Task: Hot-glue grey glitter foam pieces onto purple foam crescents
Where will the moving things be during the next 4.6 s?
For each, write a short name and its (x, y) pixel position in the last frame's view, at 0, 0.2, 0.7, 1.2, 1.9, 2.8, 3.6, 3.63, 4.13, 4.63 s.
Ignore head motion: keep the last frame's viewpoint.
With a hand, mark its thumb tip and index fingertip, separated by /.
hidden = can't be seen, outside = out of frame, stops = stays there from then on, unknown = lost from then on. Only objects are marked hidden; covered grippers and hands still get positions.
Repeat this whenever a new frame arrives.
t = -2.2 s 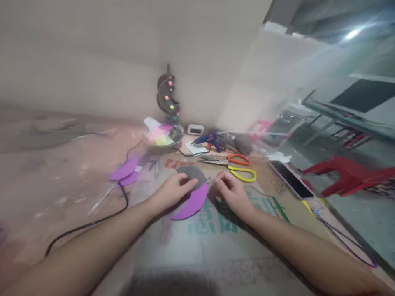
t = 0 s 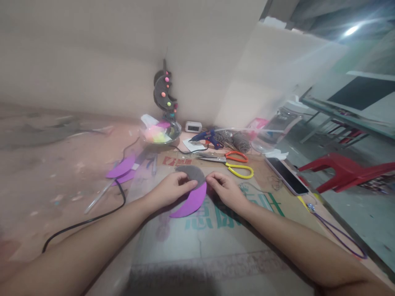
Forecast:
joined grey and purple foam crescents: (199, 188) (199, 187) (198, 185) (200, 184) (200, 186) (198, 187) (199, 187) (198, 187) (203, 177) (203, 176)
left hand: (198, 182)/(187, 190) (198, 182)/(189, 190) (197, 179)/(187, 188) (197, 179)/(191, 186) (197, 181)/(191, 187) (199, 184)/(188, 192) (199, 184)/(186, 192) (199, 183)/(186, 191) (194, 172)/(191, 178) (196, 178)/(194, 184)
right hand: (207, 178)/(206, 186) (207, 178)/(204, 183) (202, 185)/(204, 192) (205, 179)/(207, 189) (206, 179)/(206, 183) (205, 181)/(206, 186) (211, 174)/(210, 169) (211, 174)/(211, 170) (209, 178)/(210, 181) (210, 191)/(205, 189)

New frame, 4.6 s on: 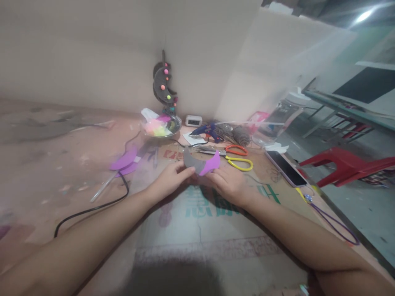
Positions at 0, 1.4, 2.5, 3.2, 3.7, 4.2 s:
joined grey and purple foam crescents: (202, 168) (201, 165) (194, 160) stops
blue hot glue gun: (206, 131) hidden (227, 161) (219, 175) stops
left hand: (196, 169)/(194, 176) (191, 162)/(187, 172) (187, 159)/(185, 165) stops

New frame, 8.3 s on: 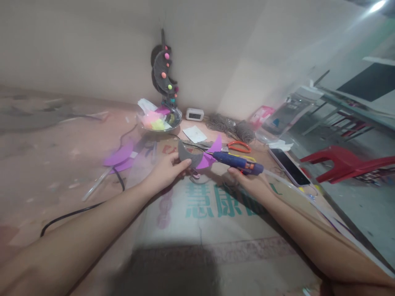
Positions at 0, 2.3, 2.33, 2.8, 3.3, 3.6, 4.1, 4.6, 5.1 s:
joined grey and purple foam crescents: (200, 160) (201, 153) (201, 154) (201, 158) (198, 147) (200, 145) (207, 162) (207, 167) (205, 153)
blue hot glue gun: (238, 163) (210, 127) stops
left hand: (193, 161)/(190, 165) (193, 155)/(188, 160) (193, 155)/(189, 161) (197, 158)/(190, 163) (190, 150)/(186, 157) (189, 150)/(187, 161) (198, 162)/(196, 170) (197, 163)/(196, 168) (195, 156)/(188, 166)

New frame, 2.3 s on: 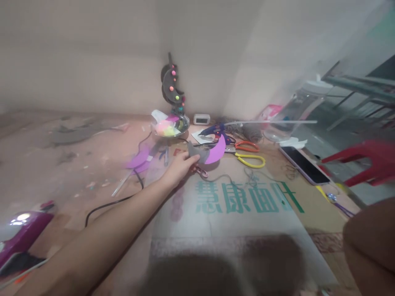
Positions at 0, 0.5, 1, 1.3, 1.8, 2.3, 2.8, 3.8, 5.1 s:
joined grey and purple foam crescents: (207, 155) (208, 159) (204, 149) (206, 147) (213, 162) (213, 167) (210, 154) (207, 152) (218, 172)
left hand: (200, 157)/(197, 162) (203, 159)/(198, 164) (197, 152)/(194, 158) (196, 152)/(195, 162) (204, 163)/(203, 170) (204, 164)/(203, 168) (201, 157)/(196, 166) (205, 160)/(201, 166) (208, 168)/(208, 172)

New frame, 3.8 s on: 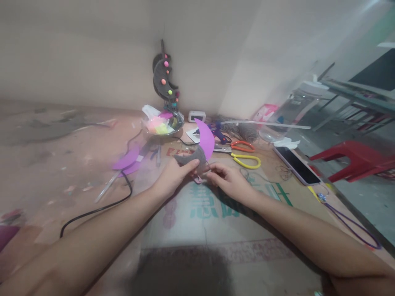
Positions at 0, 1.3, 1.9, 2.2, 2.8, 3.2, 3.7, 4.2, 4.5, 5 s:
joined grey and purple foam crescents: (203, 152) (215, 174) (220, 183) (221, 186) (210, 177) (212, 165) (214, 171) (214, 172) (214, 174) (215, 176)
left hand: (201, 162)/(196, 167) (205, 170)/(204, 173) (208, 178)/(203, 183) (208, 180)/(206, 185) (206, 170)/(206, 171) (207, 173)/(208, 171) (208, 176)/(209, 181) (203, 168)/(206, 168) (203, 171)/(209, 161) (203, 174)/(211, 167)
right hand: (207, 174)/(204, 173) (234, 160)/(230, 163) (230, 163)/(229, 165) (225, 162)/(224, 164) (212, 176)/(214, 178) (216, 164)/(219, 170) (210, 172)/(210, 173) (212, 173)/(206, 171) (211, 175)/(207, 175) (212, 176)/(206, 175)

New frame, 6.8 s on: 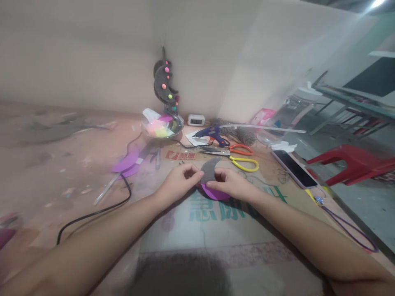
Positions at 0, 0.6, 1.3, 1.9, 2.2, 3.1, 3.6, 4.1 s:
left hand: (203, 173)/(199, 180) (197, 165)/(194, 172) (200, 168)/(197, 172) (204, 171)/(201, 173) (202, 170)/(196, 177) (203, 169)/(200, 177) (205, 179)/(204, 179) (203, 178)/(203, 178)
right hand: (205, 185)/(203, 183) (218, 160)/(220, 164) (218, 160)/(215, 166) (207, 177)/(210, 180) (212, 171)/(212, 179) (210, 175)/(211, 177) stops

